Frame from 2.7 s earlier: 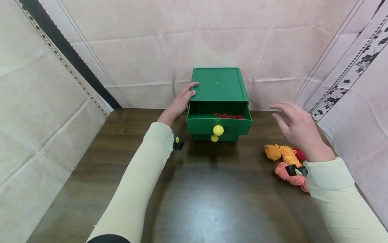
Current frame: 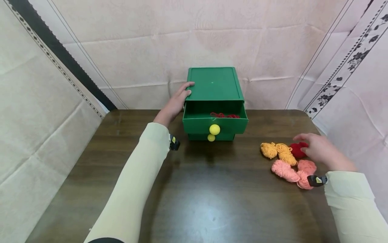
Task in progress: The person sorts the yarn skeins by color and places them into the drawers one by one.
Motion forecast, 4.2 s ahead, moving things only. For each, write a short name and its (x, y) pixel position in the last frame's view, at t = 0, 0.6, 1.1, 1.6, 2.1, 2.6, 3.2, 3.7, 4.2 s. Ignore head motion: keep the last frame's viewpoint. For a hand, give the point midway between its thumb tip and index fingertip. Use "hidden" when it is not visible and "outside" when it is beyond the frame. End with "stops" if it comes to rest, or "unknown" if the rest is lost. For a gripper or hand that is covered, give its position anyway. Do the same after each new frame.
red yarn skein: (299, 151) (299, 150) (299, 151) (299, 152) (299, 152) (300, 147) (297, 136) (292, 131) (286, 127)
right hand: (296, 145) (297, 148) (296, 151) (294, 152) (295, 150) (296, 145) (293, 136) (289, 130) (283, 126)

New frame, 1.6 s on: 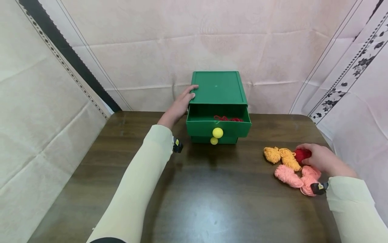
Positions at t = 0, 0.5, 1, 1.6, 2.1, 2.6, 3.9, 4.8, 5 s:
red yarn skein: (303, 156) (303, 157) (303, 151) (300, 140) (295, 135) (290, 131) (277, 122) (268, 114) (265, 113)
right hand: (297, 156) (299, 155) (300, 149) (297, 140) (292, 134) (287, 130) (276, 121) (268, 114) (266, 112)

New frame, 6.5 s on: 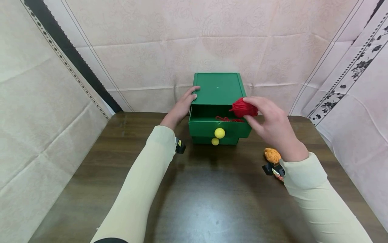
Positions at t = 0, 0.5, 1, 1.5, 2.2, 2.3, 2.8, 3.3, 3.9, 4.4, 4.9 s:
red yarn skein: (244, 108) (233, 109) (226, 109) (220, 109) (212, 111) (211, 112) (206, 114) (207, 111) stops
right hand: (243, 109) (232, 109) (225, 110) (219, 111) (210, 113) (209, 114) (206, 114) (208, 117) (213, 125) (216, 132) (217, 135)

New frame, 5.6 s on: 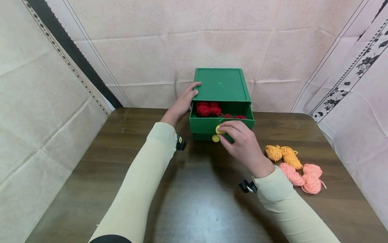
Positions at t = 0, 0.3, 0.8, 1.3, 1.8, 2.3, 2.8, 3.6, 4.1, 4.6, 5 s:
green drawer with yellow knob: (221, 126) (221, 125) (221, 123) (221, 119) (220, 116) (220, 113) (221, 110) stops
right hand: (216, 134) (216, 133) (216, 131) (216, 127) (215, 124) (216, 120) (217, 117) stops

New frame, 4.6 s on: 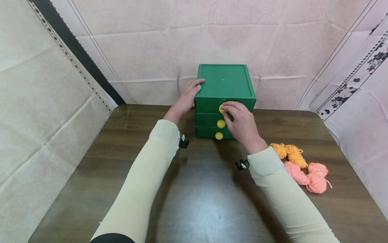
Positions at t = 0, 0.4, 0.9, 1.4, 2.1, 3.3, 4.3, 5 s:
right hand: (220, 111) (221, 113) (223, 118) (222, 121) (219, 123) (217, 125) stops

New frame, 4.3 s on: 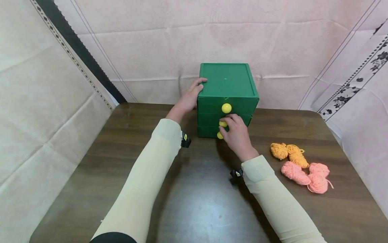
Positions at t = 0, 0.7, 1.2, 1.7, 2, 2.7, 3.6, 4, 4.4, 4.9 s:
green drawer with yellow knob: (224, 121) (224, 122) (224, 124) (224, 125) (224, 126) (224, 129) (225, 131) (224, 132) (224, 133) (225, 136)
right hand: (218, 124) (219, 126) (218, 128) (218, 129) (218, 130) (218, 133) (218, 136) (218, 137) (218, 138) (219, 140)

